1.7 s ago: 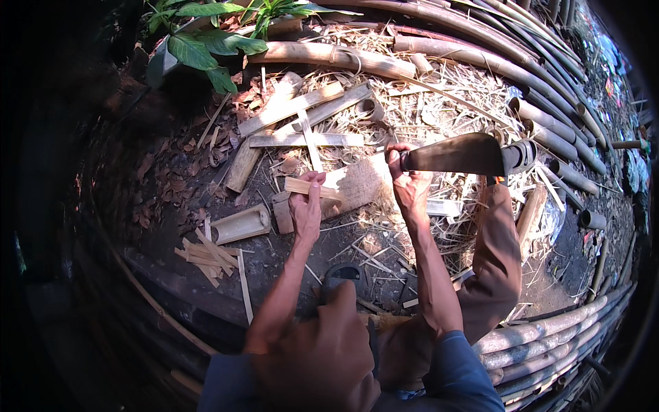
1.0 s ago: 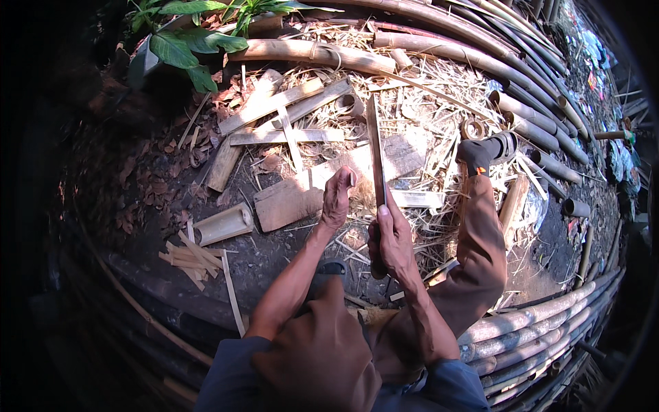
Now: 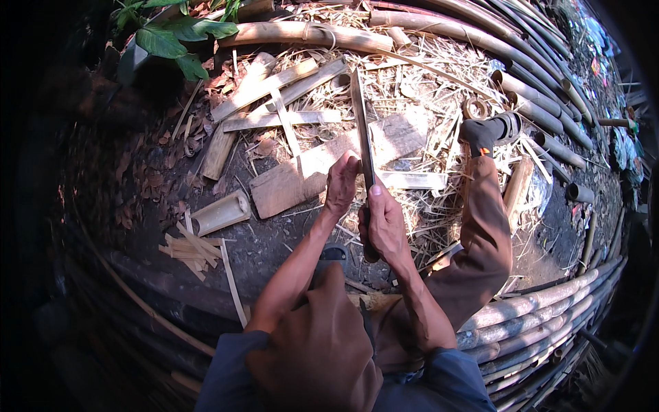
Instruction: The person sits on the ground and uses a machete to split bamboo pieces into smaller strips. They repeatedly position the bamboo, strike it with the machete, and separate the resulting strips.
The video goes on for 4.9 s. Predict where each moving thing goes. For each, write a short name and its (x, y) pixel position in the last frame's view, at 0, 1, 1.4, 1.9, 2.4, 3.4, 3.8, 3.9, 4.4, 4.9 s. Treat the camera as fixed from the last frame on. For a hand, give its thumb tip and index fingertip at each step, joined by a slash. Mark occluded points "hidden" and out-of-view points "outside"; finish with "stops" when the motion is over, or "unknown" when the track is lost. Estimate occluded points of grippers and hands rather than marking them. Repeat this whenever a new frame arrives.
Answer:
machete: (364, 152) (362, 137) (338, 143) (337, 123) (348, 145) (327, 167) (330, 172) (330, 171) (332, 173) (333, 179)
short flat bamboo strip: (357, 165) (362, 160) (353, 165) (348, 150) (363, 159) (335, 164) (342, 166) (340, 166) (337, 164) (335, 164)
left hand: (354, 158)/(362, 169) (355, 157)/(365, 160) (305, 174)/(313, 161) (296, 173)/(303, 158) (355, 183)/(327, 126) (335, 161)/(319, 145) (342, 159)/(330, 161) (343, 159)/(332, 161) (344, 161)/(332, 166) (343, 156)/(337, 141)
right hand: (374, 187)/(363, 173) (369, 188)/(366, 166) (361, 194)/(362, 171) (362, 177)/(359, 163) (352, 188)/(359, 173) (335, 207)/(345, 194) (338, 207)/(344, 197) (339, 205)/(345, 198) (342, 206)/(351, 196) (348, 211)/(353, 197)

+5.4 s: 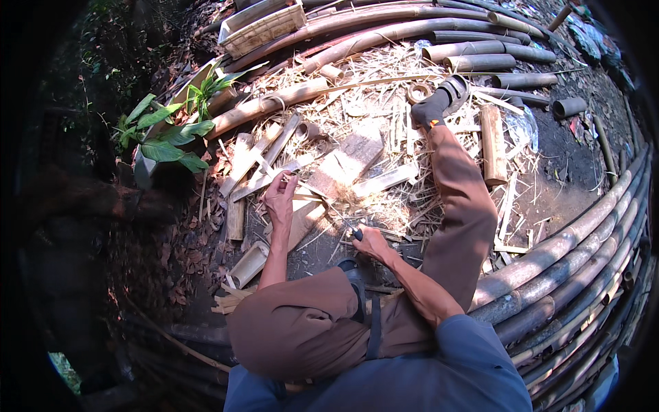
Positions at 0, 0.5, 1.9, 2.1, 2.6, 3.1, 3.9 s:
machete: (336, 212) (339, 223) (318, 222) (327, 222) (317, 226) (326, 221) (336, 222)
short flat bamboo strip: (300, 190) (293, 200) (280, 213) (289, 213) (280, 218) (289, 217) (294, 214)
left hand: (293, 178)/(287, 173) (273, 191)/(279, 196) (267, 213)/(276, 211) (271, 217)/(278, 213) (269, 219)/(279, 217) (274, 223)/(282, 221) (284, 220)/(289, 216)
right hand: (355, 240)/(360, 234) (349, 250)/(362, 256) (336, 242)/(347, 249) (337, 242)/(346, 247) (334, 248)/(345, 249) (336, 243)/(347, 247) (350, 243)/(361, 248)

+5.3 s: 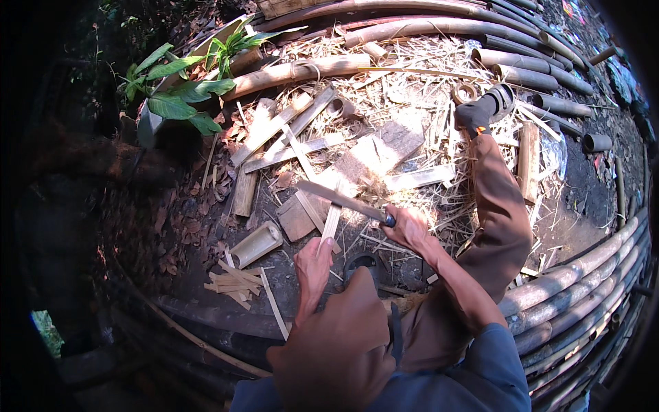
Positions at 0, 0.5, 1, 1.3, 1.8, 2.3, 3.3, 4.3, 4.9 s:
machete: (345, 202) (391, 200) (371, 220) (357, 208) (330, 220) (352, 201) (350, 191) (338, 220) (409, 176)
short flat bamboo strip: (332, 221) (229, 271) (228, 280) stops
thin flat bamboo strip: (314, 216) (314, 216) (301, 237) (299, 193) (300, 204) (316, 189) (324, 214) (317, 246) (231, 268)
left hand: (320, 245)/(322, 254) (252, 272)/(243, 272) (292, 202)/(278, 199) (280, 192)/(281, 185) (291, 208)/(286, 199) (322, 203)/(325, 199) (323, 242)/(331, 248) (325, 233)/(332, 229) (248, 281)/(255, 285)
right hand: (384, 221)/(389, 220) (405, 240)/(412, 242) (386, 257)/(394, 260) (371, 242)/(381, 241) (353, 247)/(360, 250) (375, 236)/(385, 229) (392, 210)/(401, 206) (382, 229)/(386, 219) (428, 219)/(432, 221)

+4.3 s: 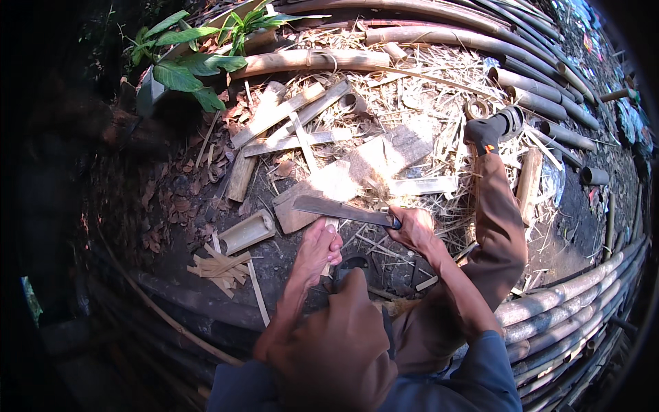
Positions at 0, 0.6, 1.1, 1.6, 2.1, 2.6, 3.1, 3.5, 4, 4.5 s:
machete: (345, 211) (423, 179) (436, 181) (463, 167) (388, 194) (406, 175) (344, 139) (354, 134) (368, 114) (340, 88)
thin flat bamboo strip: (329, 237) (226, 247) (222, 253) (224, 263) stops
wide curved bamboo slab: (423, 186) (423, 186) (423, 186) (432, 180) (321, 148) (331, 156) (343, 170) (353, 163) (368, 144) (343, 130)
left hand: (334, 224)/(341, 220) (240, 262)/(247, 267) (225, 255)/(216, 252) (412, 186)/(422, 172) (318, 153)/(316, 150) (338, 163)/(332, 155) (350, 175)/(348, 165) (359, 168)/(358, 159) (348, 195)/(336, 176) (308, 226)/(305, 219)
right hand: (388, 226)/(393, 217) (435, 223)/(439, 226) (438, 225)/(441, 231) (446, 209)/(444, 216) (396, 232)/(398, 237) (415, 222)/(419, 210) (369, 189)/(367, 184) (370, 191)/(373, 185) (388, 169)/(390, 168) (368, 182)/(368, 173)

